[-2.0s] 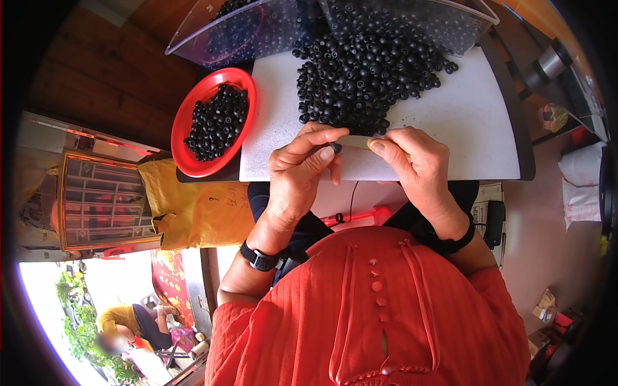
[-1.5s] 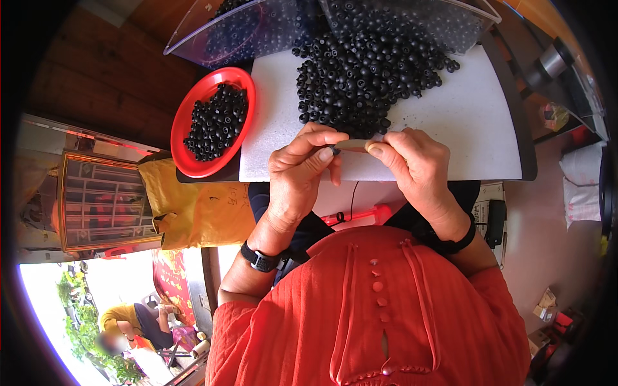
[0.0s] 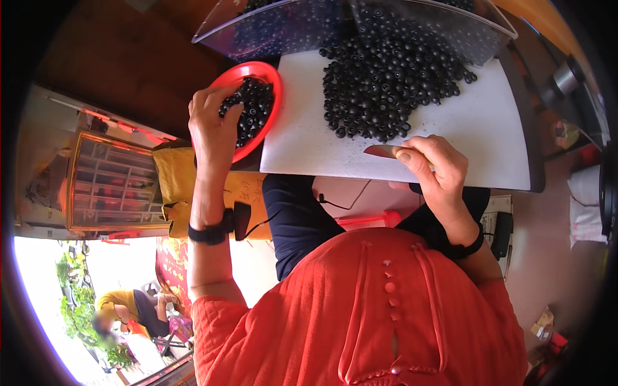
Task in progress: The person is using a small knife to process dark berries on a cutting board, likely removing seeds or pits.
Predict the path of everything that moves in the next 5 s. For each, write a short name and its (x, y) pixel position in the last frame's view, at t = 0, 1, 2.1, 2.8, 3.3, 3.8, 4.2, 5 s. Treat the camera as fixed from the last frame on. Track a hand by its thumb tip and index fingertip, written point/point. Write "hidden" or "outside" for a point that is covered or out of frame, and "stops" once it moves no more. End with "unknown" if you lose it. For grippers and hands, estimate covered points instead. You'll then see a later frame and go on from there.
small knife with pale handle: (391, 152) (393, 154) (458, 139) (391, 142) (388, 141) (385, 143) (385, 145) (438, 156)
small black bead-like berry: hidden hidden hidden (336, 153) (350, 148) (360, 147) (359, 147) hidden
left hand: (242, 105)/(244, 89) (333, 150)/(338, 144) (329, 161)/(338, 153) (337, 158)/(338, 147) (349, 156)/(356, 141) (353, 149)/(364, 133) (356, 149)/(369, 131) (257, 111)/(257, 93)
right hand: (399, 149)/(409, 144) (404, 152)/(412, 150) (472, 131)/(448, 150) (403, 146)/(405, 140) (392, 143)/(402, 148) (389, 143)/(404, 153) (390, 144)/(405, 154) (413, 162)/(423, 149)

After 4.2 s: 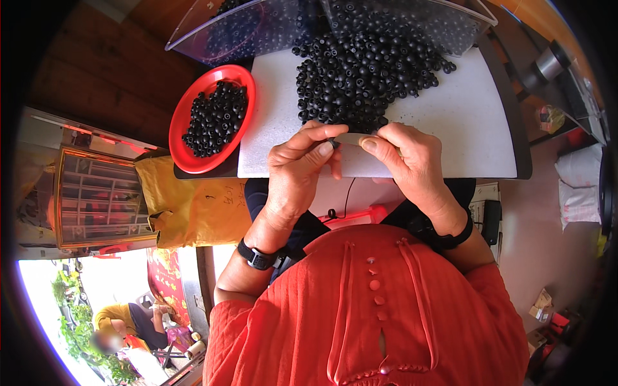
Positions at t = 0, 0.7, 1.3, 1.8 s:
small knife with pale handle: (359, 140) (416, 148) (551, 228) hidden
left hand: (330, 146)/(342, 127) (227, 116)/(226, 98) (331, 222)/(361, 212) (365, 229)/(420, 226)
right hand: (364, 139)/(381, 148) (389, 155)/(400, 141) (567, 326)/(561, 253) outside/(258, 296)

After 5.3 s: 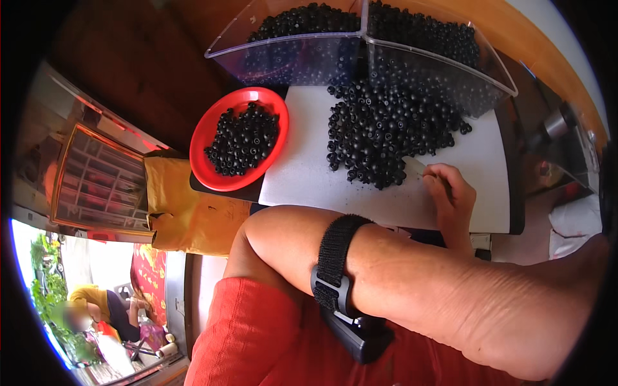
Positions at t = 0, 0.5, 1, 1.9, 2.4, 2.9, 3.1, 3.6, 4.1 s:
small knife with pale handle: (421, 169) (412, 173) (409, 172) (405, 177) (403, 186) (373, 192) (371, 189) (381, 185) (380, 184)
small black bead-like berry: hidden hidden hidden (341, 172) (338, 171) (344, 183) (347, 189) (352, 181) (356, 184)
left hand: (122, 330)/(135, 285) (129, 271)/(164, 215) (125, 198)/(186, 126) (340, 181)/(341, 172) (334, 177)/(337, 169) (342, 189)/(340, 181) (341, 187)/(348, 179) (347, 180)/(358, 170) (353, 186)/(366, 169)
right hand: (429, 180)/(431, 173) (418, 180)/(423, 173) (412, 178)/(419, 169) (416, 179)/(423, 179) (410, 187)/(421, 188) (381, 190)/(396, 190) (378, 189)/(390, 189) (388, 186)/(395, 188) (386, 185)/(396, 187)

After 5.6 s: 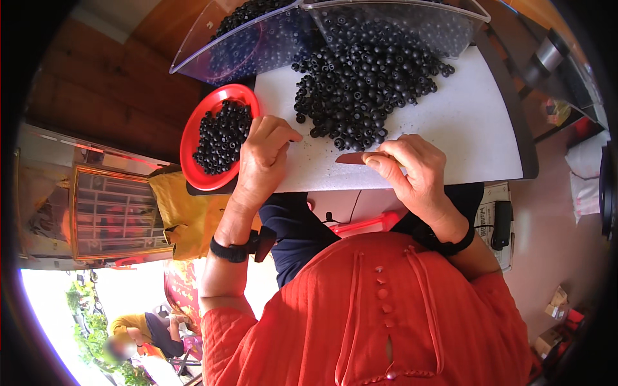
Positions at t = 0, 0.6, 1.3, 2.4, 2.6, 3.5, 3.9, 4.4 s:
small black bead-like berry: hidden hidden (294, 132) (337, 156) (337, 155) (338, 155) (338, 154) (334, 149)
left hand: (286, 144)/(295, 132) (289, 130)/(282, 127) (293, 136)/(291, 130) (332, 159)/(341, 143) (328, 155)/(337, 139) (331, 153)/(344, 140) (330, 154)/(343, 141) (325, 151)/(340, 139)

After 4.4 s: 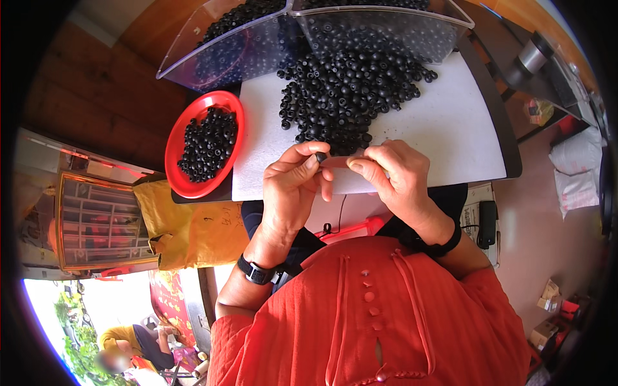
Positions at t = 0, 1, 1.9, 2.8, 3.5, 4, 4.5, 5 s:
small knife with pale handle: (346, 162) (351, 169) (377, 142) (343, 161) (354, 146) (351, 149) (348, 152) (348, 154)
left hand: (311, 158)/(326, 147) (285, 149)/(291, 143) (289, 145)/(284, 145) (276, 159)/(278, 154) (315, 154)/(321, 140) (322, 158)/(329, 137) (322, 160)/(331, 141) (320, 161)/(330, 146)
right hand: (352, 160)/(366, 159) (357, 167)/(371, 164) (386, 148)/(381, 144) (347, 163)/(355, 156) (358, 150)/(372, 150) (352, 149)/(371, 158) (350, 152)/(375, 161) (349, 157)/(373, 161)

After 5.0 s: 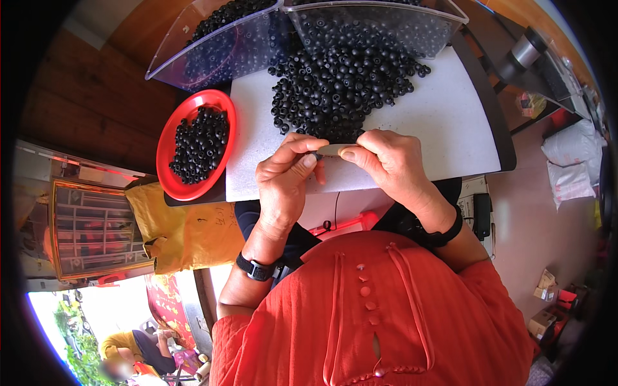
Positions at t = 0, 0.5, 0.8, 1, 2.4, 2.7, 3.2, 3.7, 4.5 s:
small knife with pale handle: (341, 150) (357, 142) (353, 144) (349, 146) (345, 150) (344, 148) (342, 151) stops
left hand: (313, 157)/(323, 142) (201, 150)/(201, 130) (213, 146)/(211, 130) (314, 152)/(310, 140) (315, 161)/(323, 145) (316, 160)/(323, 145) (315, 159)/(324, 144) (315, 161)/(325, 141) (312, 160)/(323, 146)
right hand: (342, 152)/(366, 156) (361, 143)/(372, 146) (356, 144)/(369, 148) (354, 147)/(369, 150) (348, 153)/(366, 152) (352, 147)/(363, 147) (347, 152)/(367, 154) stops

